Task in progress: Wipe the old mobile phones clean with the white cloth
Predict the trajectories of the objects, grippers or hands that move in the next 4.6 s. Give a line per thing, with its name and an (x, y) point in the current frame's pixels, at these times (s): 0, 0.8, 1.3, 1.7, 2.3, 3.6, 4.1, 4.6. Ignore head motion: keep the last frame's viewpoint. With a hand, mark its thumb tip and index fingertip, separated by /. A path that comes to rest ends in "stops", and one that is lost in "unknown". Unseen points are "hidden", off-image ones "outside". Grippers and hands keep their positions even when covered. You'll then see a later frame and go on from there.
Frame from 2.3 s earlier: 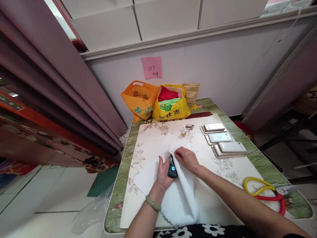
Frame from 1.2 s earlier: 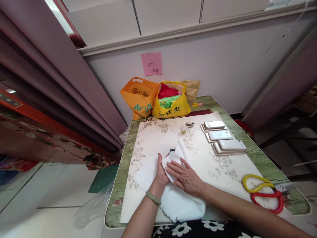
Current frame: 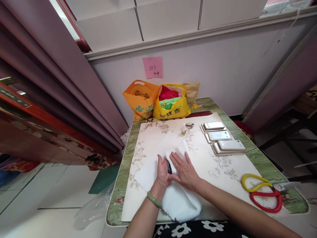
black keypad mobile phone: (169, 167) (172, 156) (171, 157) (170, 161) (170, 162) (170, 161) (169, 163) (171, 152)
right hand: (170, 177)/(170, 157) (171, 195)/(170, 167) (171, 187)/(171, 164) (170, 167)/(171, 150) (169, 165)/(170, 148) (169, 168)/(169, 150) (169, 170)/(168, 152) (170, 187)/(167, 164)

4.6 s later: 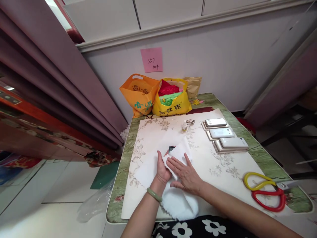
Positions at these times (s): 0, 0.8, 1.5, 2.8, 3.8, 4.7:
black keypad mobile phone: (171, 149) (171, 148) (172, 157) (169, 165) hidden hidden
left hand: (162, 151)/(173, 150) (161, 151)/(172, 150) (159, 151)/(170, 146) (158, 151)/(167, 145) unknown
right hand: (170, 185)/(167, 162) (168, 179)/(166, 158) (183, 152)/(178, 145) unknown

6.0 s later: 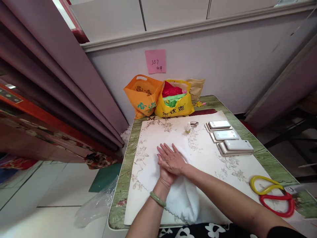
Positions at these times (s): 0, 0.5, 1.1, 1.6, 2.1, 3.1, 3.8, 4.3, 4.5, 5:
black keypad mobile phone: hidden hidden hidden (176, 164) (176, 166) (175, 170) (174, 166) (173, 154) (171, 163) (171, 152)
white cloth: (179, 188) (180, 192) (183, 189) (184, 188) (180, 188) (181, 187) (181, 188) (178, 196) (180, 191) (182, 198)
left hand: (161, 154)/(169, 147) (161, 156)/(174, 151) (161, 155)/(176, 150) (161, 154)/(175, 149) (161, 157)/(172, 151) (161, 155)/(174, 149) (159, 155)/(173, 149) (161, 156)/(172, 157) (161, 155)/(172, 152) (161, 156)/(172, 156)
right hand: (158, 162)/(158, 148) (166, 171)/(166, 153) (177, 151)/(173, 143) (189, 166)/(187, 165) (175, 168)/(171, 163) (169, 153)/(170, 142) (168, 156)/(169, 144) (168, 184)/(168, 162) (169, 166)/(169, 151) (167, 180)/(165, 161)

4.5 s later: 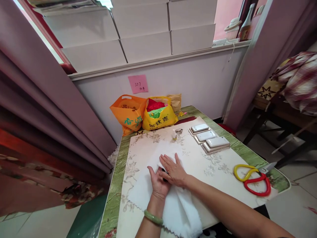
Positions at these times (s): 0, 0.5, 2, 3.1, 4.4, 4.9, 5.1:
black keypad mobile phone: (163, 171) (161, 160) (169, 177) (171, 165) (175, 155) (172, 158) (172, 157)
white cloth: (174, 198) (177, 205) (178, 203) (184, 193) (187, 198) stops
left hand: (152, 165)/(163, 160) (152, 167)/(163, 164) (164, 165)/(169, 159) (171, 158)/(172, 165) (177, 157)/(173, 160) (177, 155)/(172, 159) (176, 159)/(172, 160)
right hand: (160, 175)/(159, 159) (159, 188)/(156, 170) (169, 166)/(170, 161) (174, 157)/(176, 163) (178, 159)/(176, 161) (177, 158)/(176, 159) (183, 151)/(180, 152)

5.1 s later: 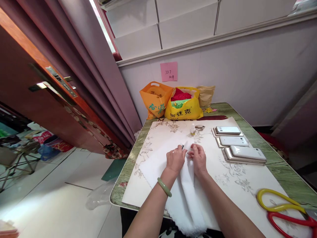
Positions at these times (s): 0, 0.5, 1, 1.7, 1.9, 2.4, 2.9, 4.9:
black keypad mobile phone: (182, 148) hidden hidden (172, 153) (173, 159) (171, 152) (169, 139) (173, 161)
white cloth: (183, 188) (180, 190) (180, 194) (178, 184) (176, 186) (175, 186) (177, 184) hidden
left hand: (185, 151)/(181, 150) (185, 156)/(187, 158) unknown
right hand: (194, 146)/(192, 146) (181, 155)/(178, 155) (182, 158)/(183, 161) (232, 168)/(233, 165) (181, 154)/(181, 155) (175, 149)/(176, 153) (175, 150)/(176, 153) unknown

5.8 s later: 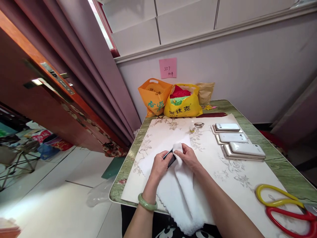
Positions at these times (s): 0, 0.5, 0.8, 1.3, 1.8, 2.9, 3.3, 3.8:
right hand: (176, 150)/(177, 150) (178, 148)/(179, 153) (174, 151)/(177, 153) (176, 149)/(178, 154) stops

